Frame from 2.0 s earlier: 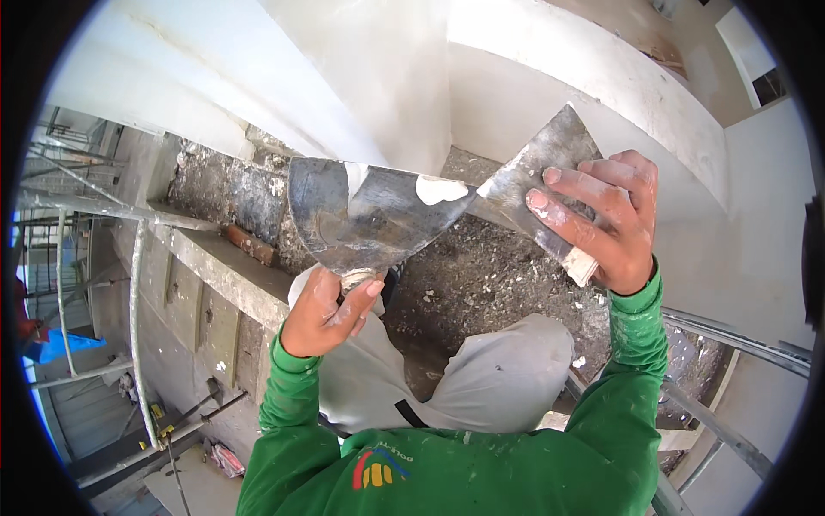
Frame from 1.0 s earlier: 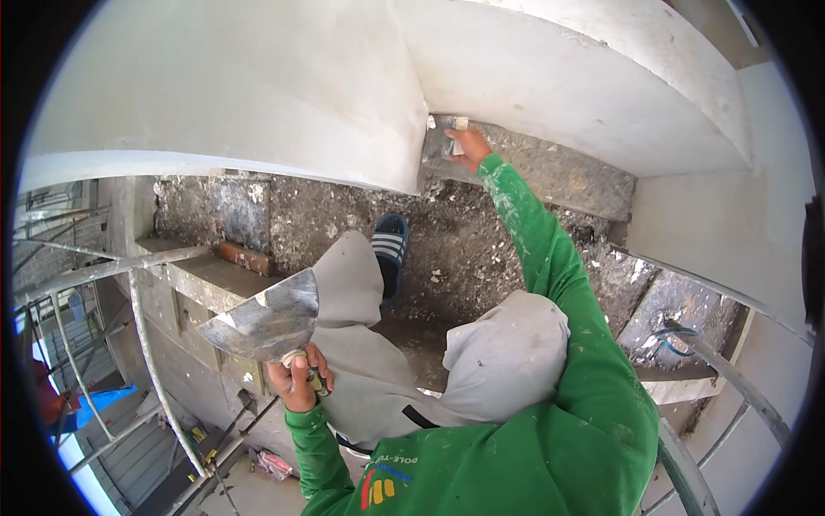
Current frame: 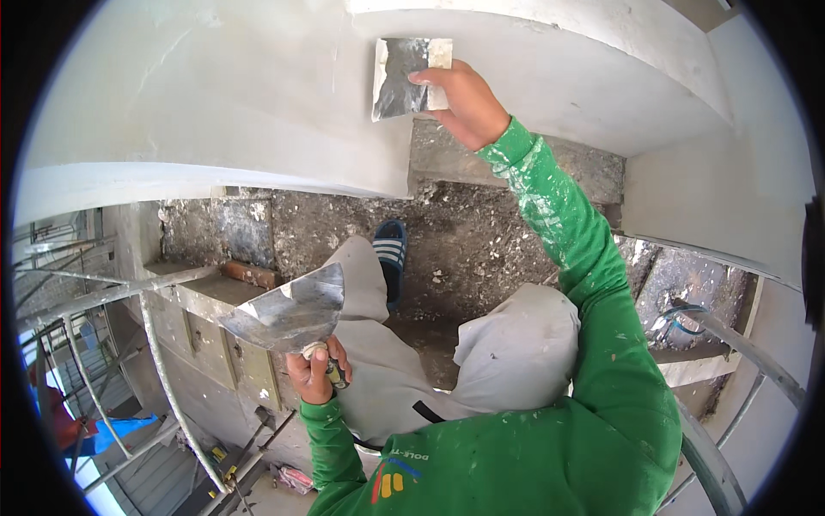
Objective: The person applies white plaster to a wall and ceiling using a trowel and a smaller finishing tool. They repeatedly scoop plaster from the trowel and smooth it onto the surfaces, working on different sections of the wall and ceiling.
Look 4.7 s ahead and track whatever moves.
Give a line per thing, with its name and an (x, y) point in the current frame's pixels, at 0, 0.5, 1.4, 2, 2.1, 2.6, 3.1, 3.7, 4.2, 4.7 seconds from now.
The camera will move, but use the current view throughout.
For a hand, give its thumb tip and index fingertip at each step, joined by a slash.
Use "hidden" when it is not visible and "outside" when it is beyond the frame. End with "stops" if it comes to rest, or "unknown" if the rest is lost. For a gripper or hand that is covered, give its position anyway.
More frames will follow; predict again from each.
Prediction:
wide metal putty knife with handle: (295, 317) (283, 325) (319, 318) (303, 318) (312, 314) (291, 313) (310, 291) (353, 313) (289, 293) (298, 287)
small rectangular metal finishing scraper: (410, 77) (426, 138) outside (471, 134) (465, 139) (421, 138) (365, 56) (378, 258) (433, 154) (362, 87)
left hand: (319, 350)/(311, 327) (308, 357)/(302, 335) (332, 361)/(335, 324) (318, 363)/(323, 321) (327, 351)/(333, 319) (304, 348)/(311, 317) (319, 333)/(321, 296) (319, 361)/(340, 311) (296, 337)/(294, 293) (303, 333)/(303, 286)
right hand: (417, 78)/(408, 70) (424, 134)/(424, 131) outside (478, 150)/(464, 128) (461, 140)/(457, 130) (417, 135)/(418, 132) (354, 48)/(357, 51) (442, 255)/(360, 270) (432, 151)/(431, 145) (354, 83)/(355, 88)

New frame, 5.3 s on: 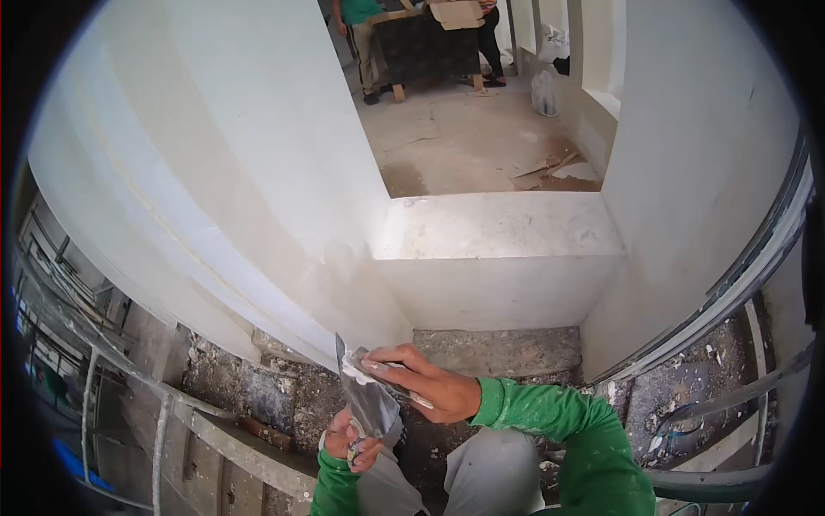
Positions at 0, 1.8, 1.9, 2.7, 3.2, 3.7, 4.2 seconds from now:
wide metal putty knife with handle: (365, 402) (344, 400) (361, 404) (402, 409) (388, 398) (299, 418) (311, 436)
small rectangular metal finishing scraper: (389, 378) (449, 337) (448, 347) (460, 380) (449, 338) (432, 343) (429, 344)
left hand: (342, 426)/(363, 401) (338, 431)/(351, 434) (348, 434)/(362, 436) (384, 427)/(394, 399) (388, 439)/(399, 433) (322, 445)/(320, 436) (332, 459)/(333, 464)
right hand: (416, 390)/(371, 363) (442, 375)/(422, 346) (444, 377)/(428, 342) (471, 352)/(457, 345) (469, 345)/(430, 335) (447, 353)/(434, 343) (430, 335)/(429, 335)

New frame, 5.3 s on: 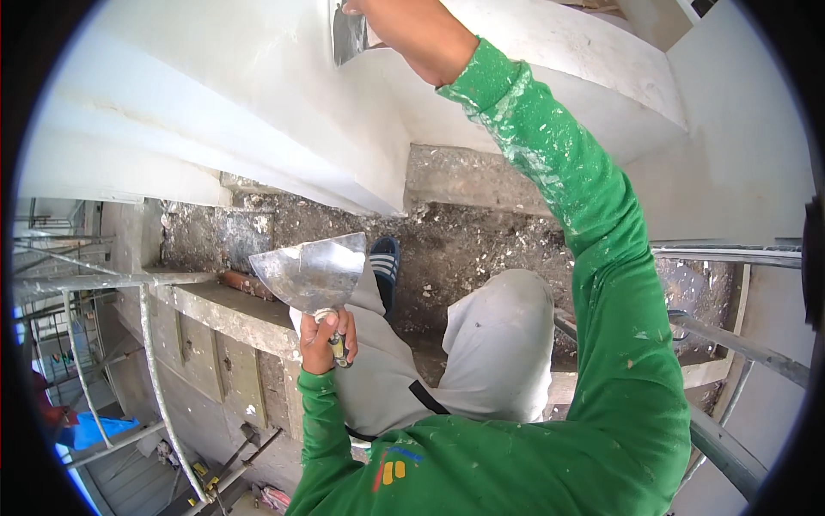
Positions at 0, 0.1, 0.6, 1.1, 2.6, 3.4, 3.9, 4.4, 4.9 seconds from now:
wide metal putty knife with handle: (314, 279) (329, 282) (309, 274) (295, 266) (307, 275) (324, 262) (325, 307) (303, 284) (303, 286)
small rectangular metal finishing scraper: (352, 31) (399, 20) (448, 164) (418, 159) (429, 189) (330, 85) (403, 224) (424, 166) (401, 136)
left hand: (330, 317)/(331, 292) (330, 323)/(337, 288) (308, 315)/(312, 277) (302, 309)/(302, 277) (309, 317)/(311, 275) (319, 305)/(326, 266) (319, 339)/(324, 316) (310, 318)/(314, 283) (310, 323)/(320, 289)
right hand: (341, 17)/(340, 13) (394, 55)/(384, 16) (448, 165)/(446, 162) (415, 152)/(415, 152) (432, 180)/(429, 179) (318, 48)/(309, 64) (443, 219)/(397, 218) (424, 159)/(424, 158) (399, 127)/(398, 129)

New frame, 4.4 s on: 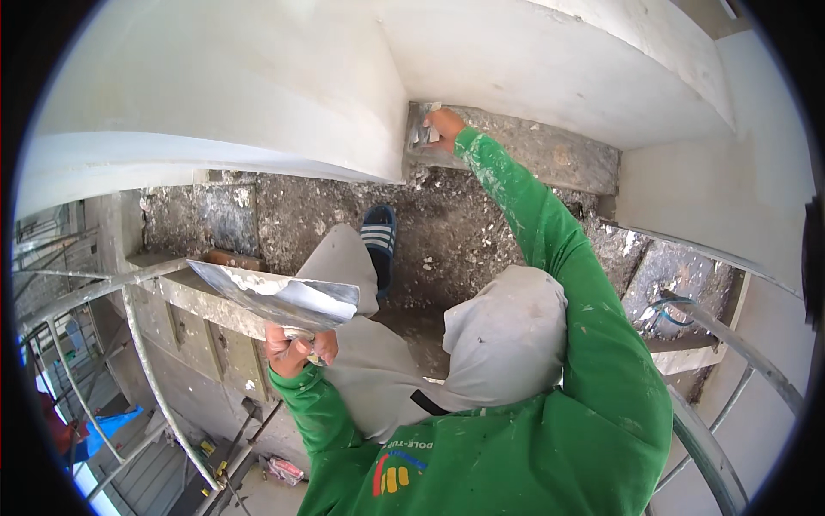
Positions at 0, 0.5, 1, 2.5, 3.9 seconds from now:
wide metal putty knife with handle: (285, 301) (284, 304) (333, 294) outside hidden
small rectangular metal finishing scraper: (424, 126) (399, 95) outside hidden hidden
left hand: (298, 344)/(298, 296) (299, 349)/(305, 304) (338, 350)/(344, 302) outside unknown
right hand: (425, 119)/(424, 117) (395, 84)/(394, 86) outside unknown

